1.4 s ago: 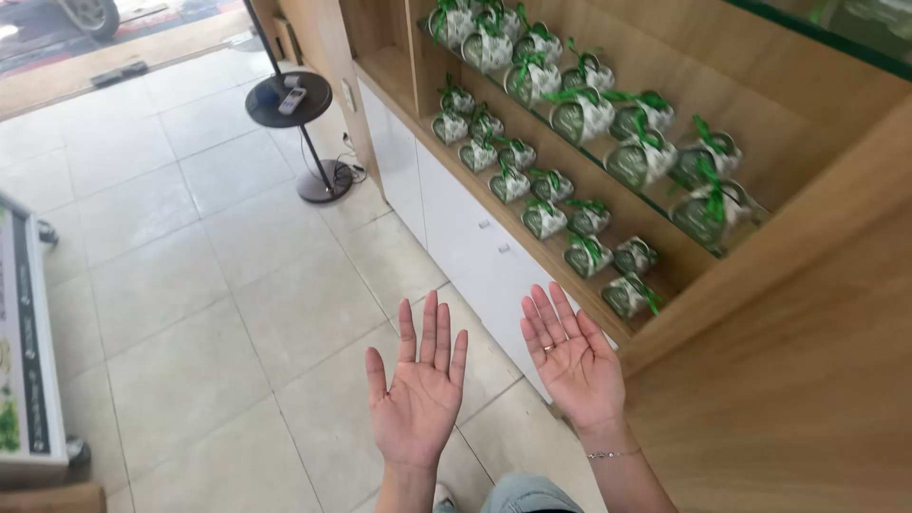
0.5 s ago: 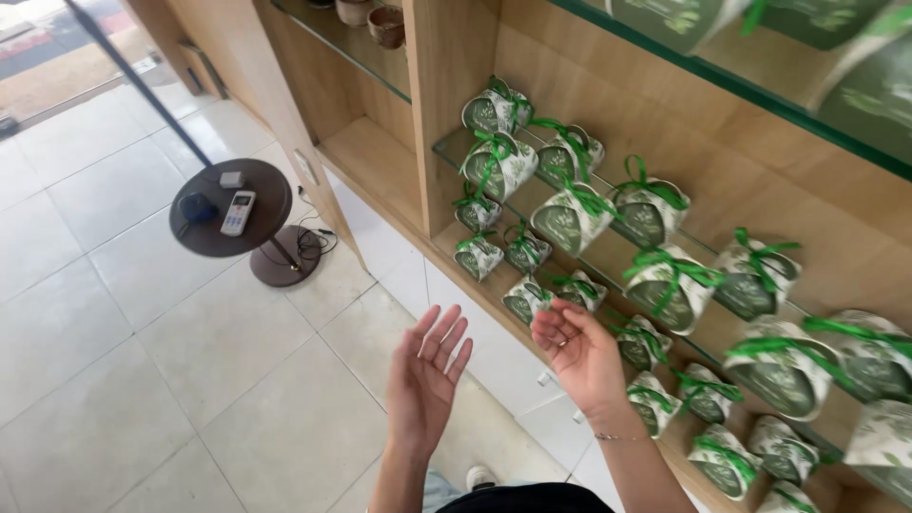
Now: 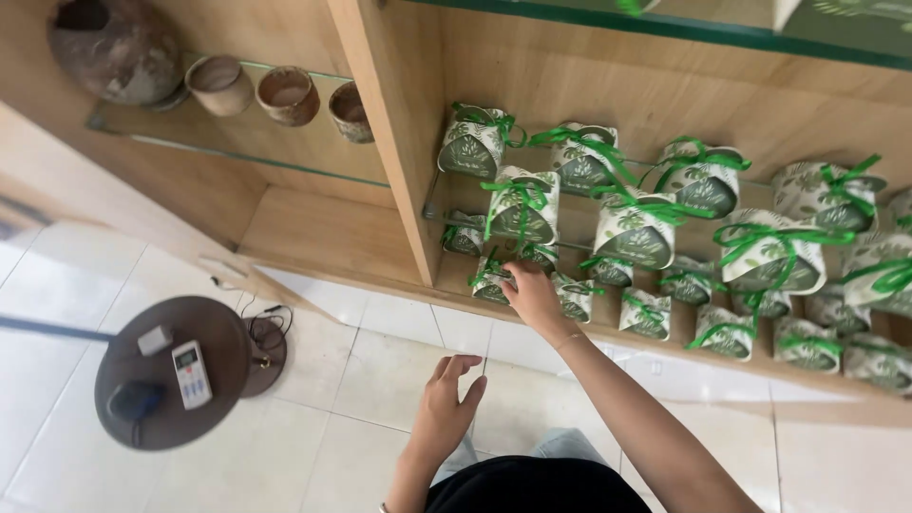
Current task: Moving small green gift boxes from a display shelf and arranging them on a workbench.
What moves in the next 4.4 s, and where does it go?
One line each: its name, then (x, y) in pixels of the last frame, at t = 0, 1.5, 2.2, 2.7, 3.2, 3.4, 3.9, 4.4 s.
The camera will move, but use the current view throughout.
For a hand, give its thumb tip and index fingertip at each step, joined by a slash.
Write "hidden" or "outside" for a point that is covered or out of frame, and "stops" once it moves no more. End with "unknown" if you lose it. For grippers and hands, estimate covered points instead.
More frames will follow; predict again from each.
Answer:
small green gift box with ribbon: (493, 281) outside outside outside outside outside outside outside
left hand: (482, 380)/(476, 362) outside outside outside outside outside outside unknown
right hand: (502, 282)/(506, 268) outside outside outside outside outside outside unknown

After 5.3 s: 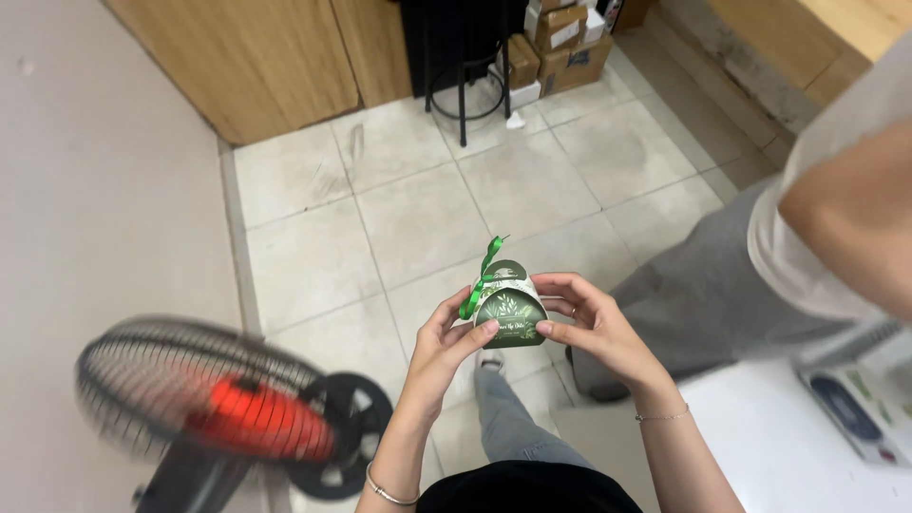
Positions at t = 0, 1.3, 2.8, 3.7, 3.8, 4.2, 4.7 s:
small green gift box with ribbon: (507, 306) outside outside outside outside outside outside
left hand: (492, 324)/(473, 289) outside outside outside outside outside outside
right hand: (541, 327)/(530, 283) outside outside outside outside outside outside

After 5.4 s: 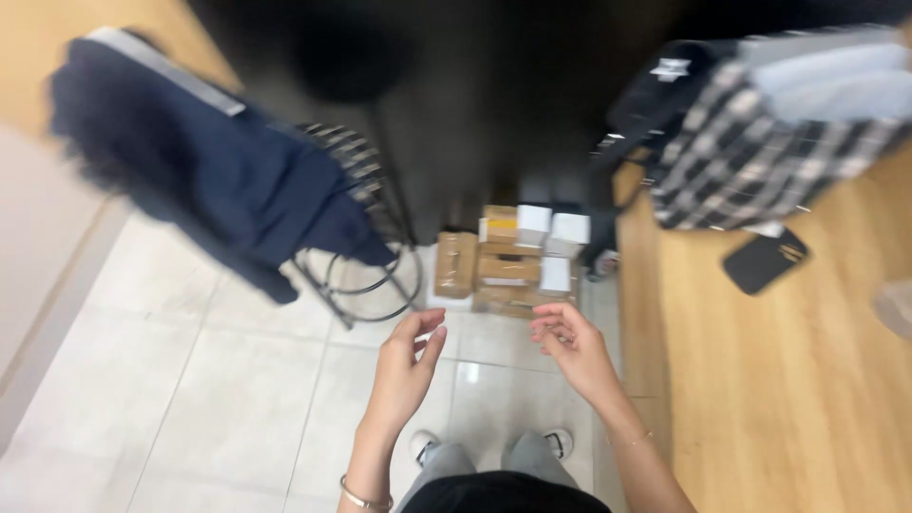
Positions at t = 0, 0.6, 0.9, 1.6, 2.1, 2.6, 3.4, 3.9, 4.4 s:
left hand: (443, 332)/(443, 317) outside outside outside outside unknown
right hand: (543, 332)/(538, 315) (225, 376)/(214, 375) (73, 396)/(63, 400) outside outside outside unknown

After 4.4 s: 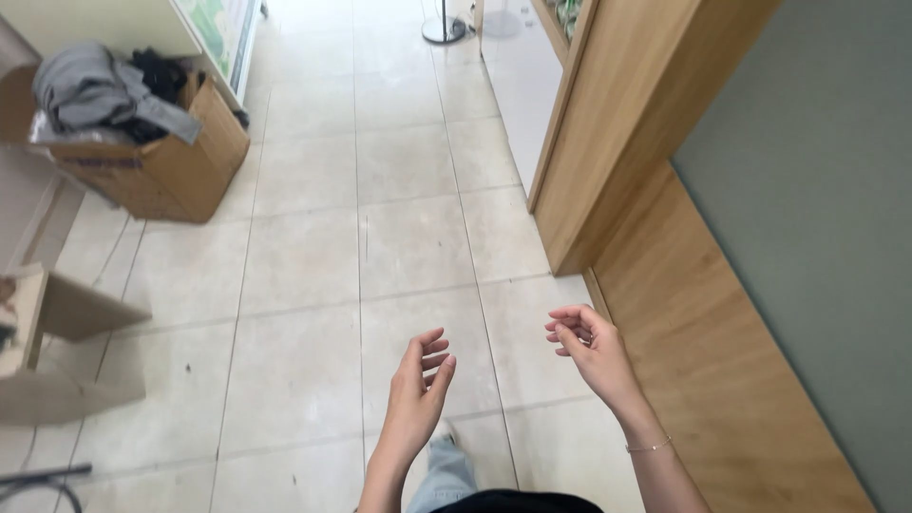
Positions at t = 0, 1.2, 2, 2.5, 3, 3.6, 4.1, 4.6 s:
left hand: (450, 356)/(440, 331) outside outside outside outside outside outside outside
right hand: (558, 325)/(551, 318) (491, 1)/(489, 3) outside outside outside outside outside outside

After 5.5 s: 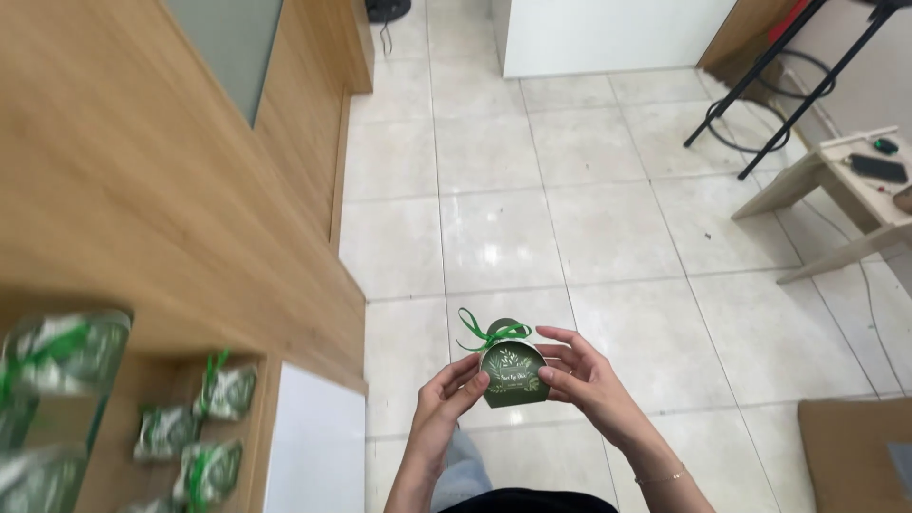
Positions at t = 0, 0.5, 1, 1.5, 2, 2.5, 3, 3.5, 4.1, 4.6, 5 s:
small green gift box with ribbon: (512, 366) (474, 196) (483, 50) outside outside outside outside outside outside outside outside
left hand: (485, 372)/(481, 357) (447, 180)/(448, 192) (465, 31)/(463, 52) outside outside outside outside outside outside outside outside
right hand: (540, 365)/(536, 331) (490, 174)/(493, 164) (500, 13)/(497, 16) outside outside outside outside outside outside outside outside

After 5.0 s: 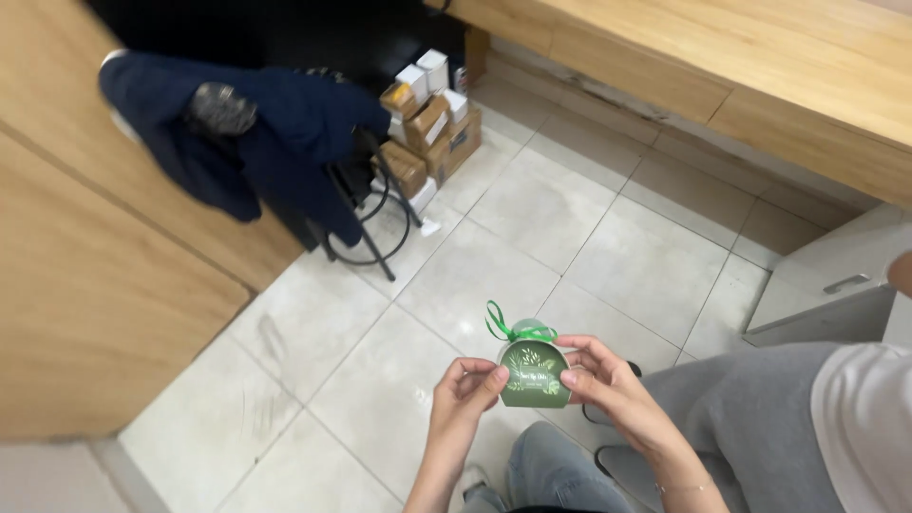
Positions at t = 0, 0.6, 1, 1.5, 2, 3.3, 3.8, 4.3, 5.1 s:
small green gift box with ribbon: (533, 368) (577, 122) (594, 44) outside outside outside outside outside outside
left hand: (504, 368)/(496, 368) (555, 134)/(549, 125) (574, 56)/(578, 45) outside outside outside outside outside outside
right hand: (565, 370)/(553, 342) (599, 127)/(591, 99) (603, 41)/(610, 27) outside outside outside outside outside outside

